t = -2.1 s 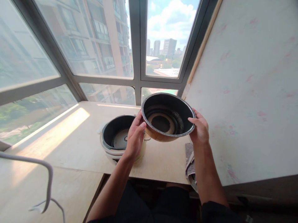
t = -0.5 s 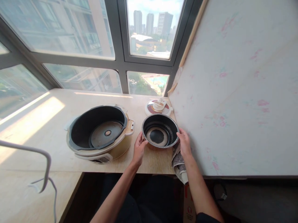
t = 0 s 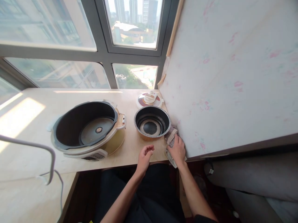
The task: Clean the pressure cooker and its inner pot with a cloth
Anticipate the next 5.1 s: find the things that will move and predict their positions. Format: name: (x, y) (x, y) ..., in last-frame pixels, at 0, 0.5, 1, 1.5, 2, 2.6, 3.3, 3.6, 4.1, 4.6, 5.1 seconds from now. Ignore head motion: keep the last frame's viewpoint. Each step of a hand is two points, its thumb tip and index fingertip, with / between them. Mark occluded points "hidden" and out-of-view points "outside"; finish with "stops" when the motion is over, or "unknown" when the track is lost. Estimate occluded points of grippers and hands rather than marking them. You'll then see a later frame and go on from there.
purple-grey cloth: (172, 144) (177, 173) (119, 196) outside (3, 113) (83, 118) (80, 132) (73, 136) (74, 132) (89, 125) (85, 125)
left hand: (153, 151)/(153, 147) (169, 164)/(163, 150) (153, 177)/(148, 153) (87, 175)/(83, 154) (66, 112)/(62, 100) (106, 120)/(107, 121) (95, 142)/(98, 147) (79, 142)/(91, 145) (88, 128)/(98, 132) (104, 121)/(113, 121) (93, 133)/(97, 121)
right hand: (169, 145)/(175, 135) (176, 160)/(177, 150) (150, 183)/(152, 153) (104, 199)/(94, 163) (116, 115)/(122, 108) (116, 114)/(119, 113) stops

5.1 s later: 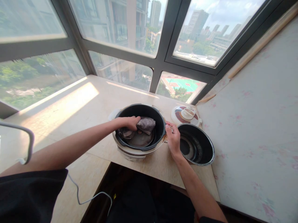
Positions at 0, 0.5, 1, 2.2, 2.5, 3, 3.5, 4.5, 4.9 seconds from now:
purple-grey cloth: (142, 126) (147, 130) (151, 131) (150, 133) (154, 131) (135, 138) (139, 126) (144, 129) (145, 128)
left hand: (136, 132)/(139, 121) (142, 148)/(143, 122) (150, 144)/(155, 133) (144, 139)/(156, 135) (145, 142)/(159, 136) (123, 130)/(134, 138) (139, 119)/(143, 124) (135, 137)/(141, 125) (140, 128)/(141, 122)

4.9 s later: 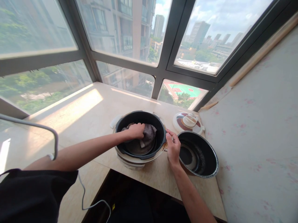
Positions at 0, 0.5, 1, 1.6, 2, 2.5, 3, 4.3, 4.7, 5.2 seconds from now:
purple-grey cloth: (146, 135) (146, 139) (137, 148) (149, 147) (153, 143) (149, 131) (158, 125) (111, 142) (123, 162) (128, 168)
left hand: (141, 134)/(142, 128) (151, 141)/(157, 141) (131, 143)/(145, 147) (141, 150)/(148, 149) (154, 143)/(155, 138) (149, 124)/(151, 121) (155, 128)/(163, 122) (101, 145)/(106, 131) (110, 172)/(108, 154) (116, 171)/(118, 153)

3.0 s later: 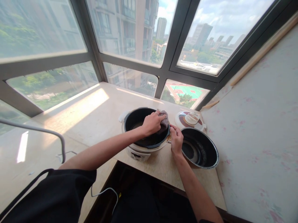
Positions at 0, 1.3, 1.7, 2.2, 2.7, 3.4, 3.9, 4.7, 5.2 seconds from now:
purple-grey cloth: (162, 120) (120, 133) (131, 150) (136, 155) (106, 130) (133, 113) (124, 109) (122, 151) (120, 140)
left hand: (159, 122)/(166, 117) (111, 135)/(115, 123) (119, 159)/(119, 142) (125, 157)/(127, 142) (99, 129)/(97, 119) (130, 109)/(134, 107) (125, 102)/(125, 100) (120, 141)/(117, 140) (122, 130)/(121, 128)

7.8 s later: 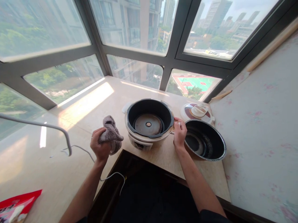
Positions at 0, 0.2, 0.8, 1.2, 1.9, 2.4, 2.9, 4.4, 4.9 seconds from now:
purple-grey cloth: (111, 134) (120, 129) (122, 130) (111, 143) (112, 134) (106, 144) (103, 146) (144, 118) (146, 124)
left hand: (107, 135)/(107, 130) (117, 132)/(116, 120) (117, 135)/(122, 123) (112, 128)/(115, 114) (121, 119)/(125, 113) (118, 125)/(124, 124) (116, 129)/(126, 123) (148, 112)/(150, 112) (146, 123)/(157, 117)

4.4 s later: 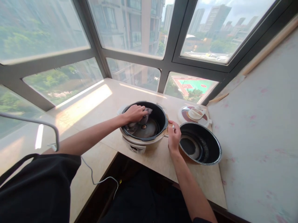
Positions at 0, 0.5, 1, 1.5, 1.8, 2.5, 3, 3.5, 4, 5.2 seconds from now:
purple-grey cloth: (140, 120) (141, 126) (147, 136) (136, 125) (138, 123) (147, 131) (135, 122) (153, 116) (143, 72) (165, 108)
left hand: (143, 114)/(145, 114) (142, 125)/(153, 119) (144, 136)/(150, 143) (138, 118)/(144, 120) (141, 112)/(148, 107) (145, 130)/(152, 131) (141, 117)/(141, 120) (155, 112)/(158, 114) (139, 77)/(146, 66) (163, 108)/(166, 112)

